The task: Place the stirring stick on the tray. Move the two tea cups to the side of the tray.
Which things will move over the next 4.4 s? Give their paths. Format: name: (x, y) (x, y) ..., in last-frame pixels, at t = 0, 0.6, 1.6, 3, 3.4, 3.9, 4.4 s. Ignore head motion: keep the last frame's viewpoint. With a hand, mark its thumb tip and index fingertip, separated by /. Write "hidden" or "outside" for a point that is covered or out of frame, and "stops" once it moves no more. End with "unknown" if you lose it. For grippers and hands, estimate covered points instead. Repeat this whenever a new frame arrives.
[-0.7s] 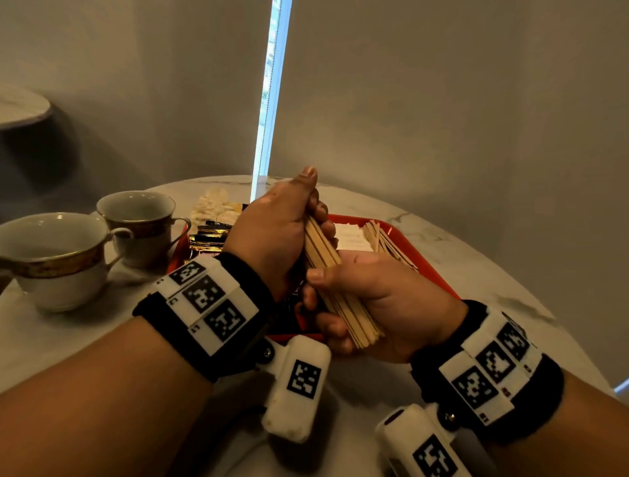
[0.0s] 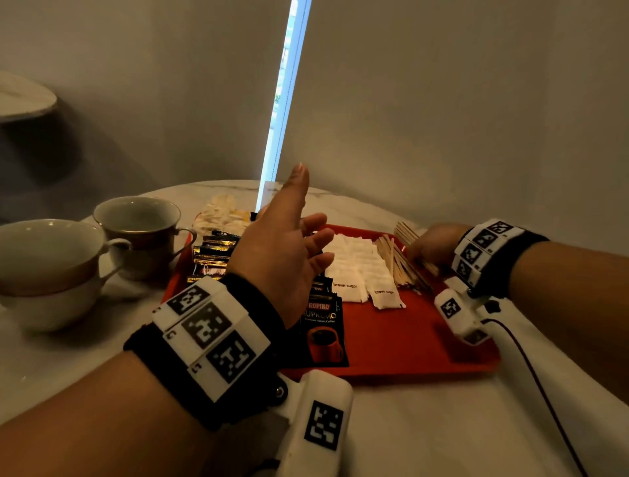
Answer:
bundle of wooden stirring sticks: (417, 250) (409, 257) (406, 260) (351, 211) stops
red plastic tray with sachets: (329, 298) (329, 298) (329, 298) (346, 292) (392, 277) (334, 236) (296, 215)
left hand: (304, 164)/(311, 196) (304, 163)/(315, 195) (307, 165)/(319, 198) (437, 323)/(415, 344) (412, 293)/(374, 309) (333, 240)/(317, 258) (286, 217)/(278, 221)
right hand: (406, 256)/(418, 263) (400, 258)/(415, 261) (391, 252)/(409, 252) (471, 324)/(473, 325) (489, 322)/(492, 328) (437, 282)/(426, 280) (386, 252)/(380, 247)

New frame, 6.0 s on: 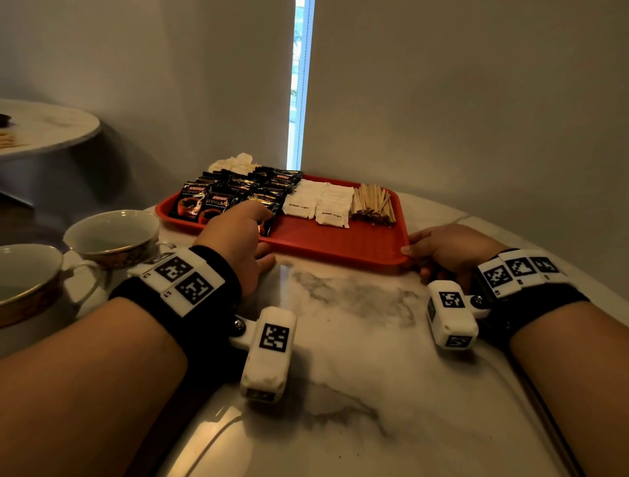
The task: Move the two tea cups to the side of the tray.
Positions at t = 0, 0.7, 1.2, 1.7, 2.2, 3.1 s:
white teacup with gold band: (22, 295) (22, 295) (22, 295) (35, 257) (315, 120) (458, 218)
white teacup with gold band: (115, 246) (115, 246) (115, 246) (180, 235) (513, 198) (507, 231)
left hand: (274, 215)/(271, 213) (168, 211)/(176, 205) (146, 270)/(159, 276) (170, 261)/(143, 230) (318, 126)/(332, 142) (461, 225)/(461, 239)
right hand: (404, 252)/(401, 248) (247, 245)/(251, 249) (167, 237)/(173, 243) (214, 227)/(202, 243) (521, 204)/(511, 218) (515, 237)/(503, 245)

